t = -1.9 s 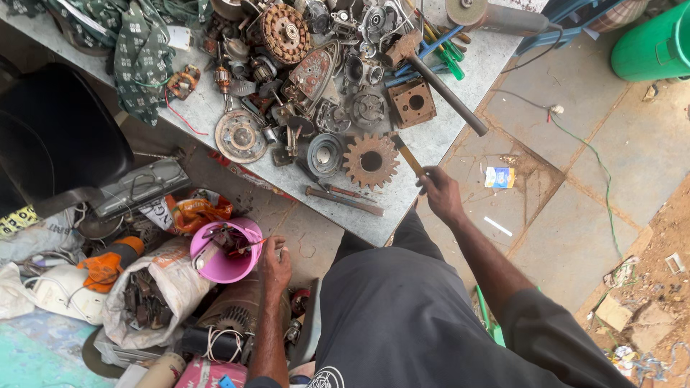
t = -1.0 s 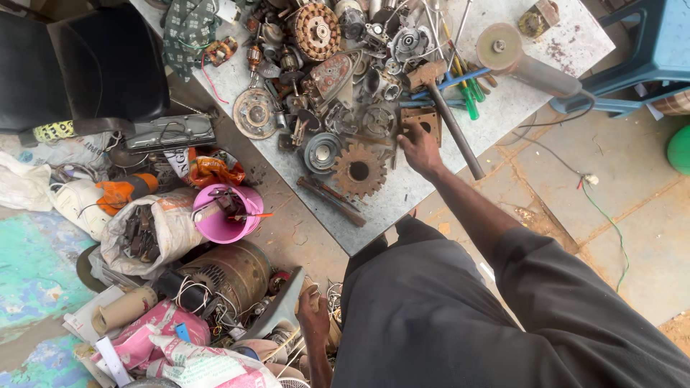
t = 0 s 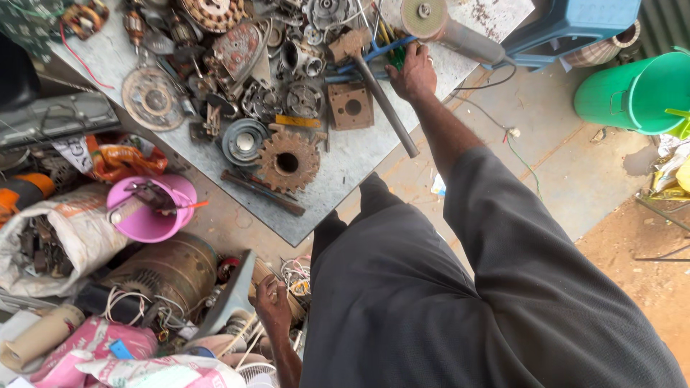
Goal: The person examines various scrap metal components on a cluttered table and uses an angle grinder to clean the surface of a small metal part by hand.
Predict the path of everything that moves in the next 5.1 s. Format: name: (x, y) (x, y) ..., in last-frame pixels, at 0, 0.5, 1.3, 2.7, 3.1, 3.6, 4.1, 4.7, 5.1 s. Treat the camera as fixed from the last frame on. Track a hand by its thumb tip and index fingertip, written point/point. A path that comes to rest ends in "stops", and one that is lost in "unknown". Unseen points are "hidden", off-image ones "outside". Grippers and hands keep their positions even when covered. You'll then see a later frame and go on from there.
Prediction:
small green screwdriver: hidden hidden hidden hidden (410, 65) (393, 129) (311, 243) (313, 267) (308, 264)
left hand: (280, 285)/(272, 276) (297, 281)/(288, 275) (308, 278)/(298, 272) (316, 284)/(306, 276) (319, 286)/(310, 279) (323, 237)/(316, 221) (295, 233)/(302, 221) (296, 261)/(306, 251) (287, 257)/(295, 247)
right hand: (389, 71)/(410, 47) (391, 75)/(410, 41) (397, 72)/(395, 64) (408, 65)/(406, 60) (418, 85)/(427, 68) (407, 145)/(403, 146) (380, 159)/(379, 151) (420, 57)/(417, 46) (421, 60)/(418, 54)

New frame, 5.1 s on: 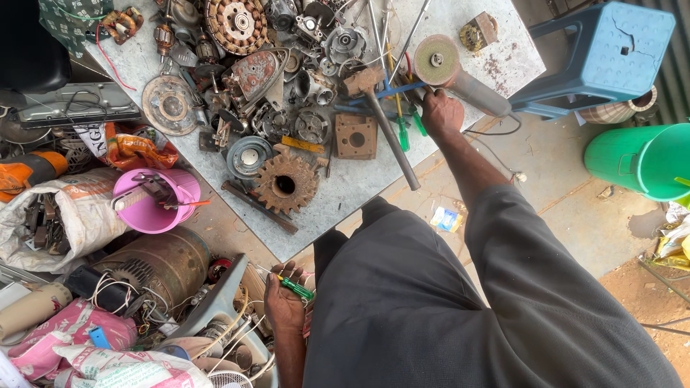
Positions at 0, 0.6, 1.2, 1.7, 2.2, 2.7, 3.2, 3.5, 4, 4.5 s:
small green screwdriver: (290, 285) (282, 279) (291, 259) (291, 267) (297, 269) (298, 272) (312, 243) (310, 239) (190, 251) (123, 186)
red and yellow wire cutters: hidden hidden hidden hidden hidden (417, 104) (361, 215) (332, 215) (182, 225) (119, 175)
green screwdriver with steel shaft: (415, 114) (399, 124) stops
left hand: (270, 274)/(280, 266) (265, 265)/(277, 255) (284, 248)/(289, 239) (282, 255)/(287, 247) (286, 257)/(291, 246) (286, 258)/(292, 246) (305, 226)/(315, 218) (311, 241)/(320, 232) (178, 240)/(180, 223) (105, 170)/(105, 163)
right hand: (429, 103)/(428, 97) (435, 103)/(442, 109) (448, 83)/(453, 88) (434, 112)/(438, 101) (432, 105)/(444, 102) (463, 110)/(449, 94) (363, 203)/(368, 200) (320, 213)/(317, 206) (276, 189)/(271, 166) (293, 218)/(302, 202)

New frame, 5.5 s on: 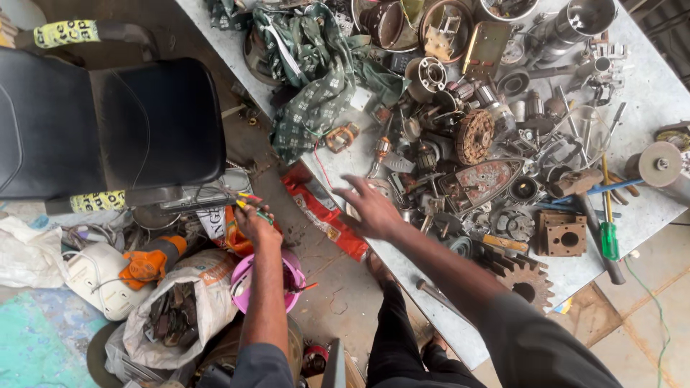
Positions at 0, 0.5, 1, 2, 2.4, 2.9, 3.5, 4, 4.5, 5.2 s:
small green screwdriver: (260, 214) (180, 126) (183, 90) (190, 8) (190, 8) hidden hidden hidden hidden hidden
red and yellow wire cutters: (241, 200) (185, 135) outside outside outside hidden hidden hidden hidden hidden
left hand: (245, 205)/(246, 198) (197, 142)/(192, 132) outside (315, 323)/(308, 309) (428, 380)/(418, 365) outside (593, 332)/(581, 316) (596, 322)/(582, 308) (641, 336)/(625, 323) (683, 347)/(664, 332)
right hand: (345, 220)/(335, 193) (313, 182)/(309, 164) (315, 185)/(313, 170) (301, 260)/(284, 244) outside/(451, 376) outside outside outside outside outside

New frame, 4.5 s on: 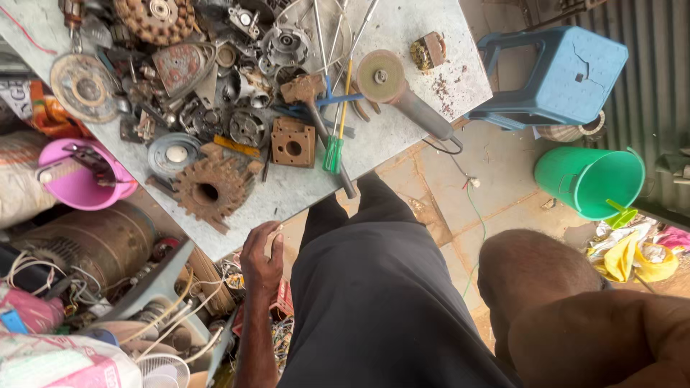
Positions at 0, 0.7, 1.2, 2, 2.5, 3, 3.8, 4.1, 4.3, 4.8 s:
green screwdriver with steel shaft: (331, 143) (331, 143) (331, 143) (324, 144) (291, 161) (248, 129) (218, 116) stops
green screwdriver with long yellow shaft: (344, 111) (344, 111) (344, 111) (339, 107) (353, 154) (280, 113) (249, 103) stops
rusty hammer: (325, 137) (325, 137) (325, 137) (325, 137) (325, 137) (325, 137) (328, 132) (332, 128) (316, 125) (288, 129)
left hand: (279, 233)/(276, 222) (302, 243)/(296, 231) (285, 207)/(282, 192) (325, 163)/(323, 164) (295, 185)/(294, 184) (272, 148)/(254, 143) (277, 174)/(270, 160) (278, 181)/(274, 168) (282, 183)/(278, 170) (273, 191)/(269, 183)
right hand: (561, 257)/(570, 199) (514, 221)/(512, 169) (385, 148)/(390, 128) (337, 149)/(343, 139) (377, 203)/(378, 192) (310, 170)/(311, 157) (338, 180)/(347, 166) (341, 171)/(353, 165) (323, 163)/(335, 154) (282, 157)/(283, 161)

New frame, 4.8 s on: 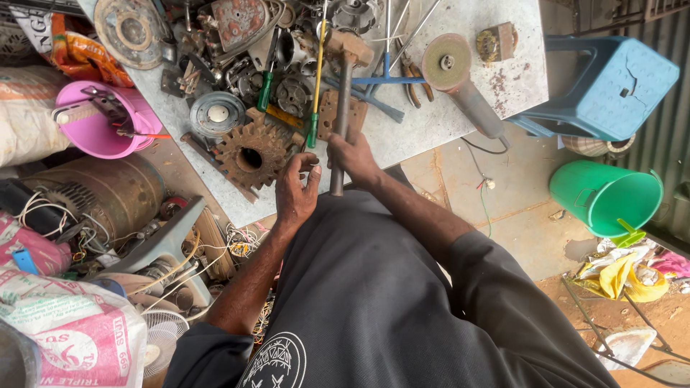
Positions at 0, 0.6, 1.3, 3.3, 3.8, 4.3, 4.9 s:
rusty hammer: (343, 106) (315, 96) stops
left hand: (319, 167)/(314, 159) (305, 179)/(299, 169) (303, 194)/(298, 184) unknown
right hand: (330, 133)/(329, 138) (314, 141)/(322, 134) (426, 38)/(418, 41) unknown

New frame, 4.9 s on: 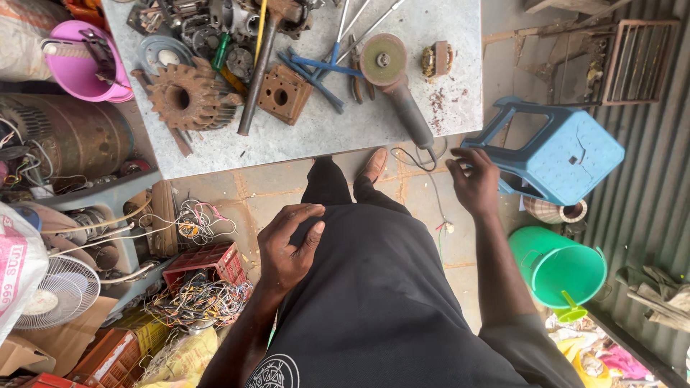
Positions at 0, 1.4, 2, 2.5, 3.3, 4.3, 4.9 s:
angle grinder: (398, 92) (416, 98) (553, 182) (571, 252) (530, 199) (502, 64) (499, 52)
small rusty stator with windings: (437, 60) (437, 60) (437, 60) (437, 60) (437, 60) (452, 43) (452, 43)
left hand: (320, 222)/(317, 209) (369, 185)/(368, 134) (475, 249)/(465, 238) (490, 292)/(478, 274) (437, 134)/(433, 107) (454, 67)/(443, 27) (456, 66)/(443, 27)
right hand: (451, 160)/(455, 150) (385, 135)/(407, 122) (570, 215)/(524, 183) (590, 275)/(554, 241) (510, 210)/(525, 203) (483, 82)/(506, 72) (479, 71)/(503, 60)

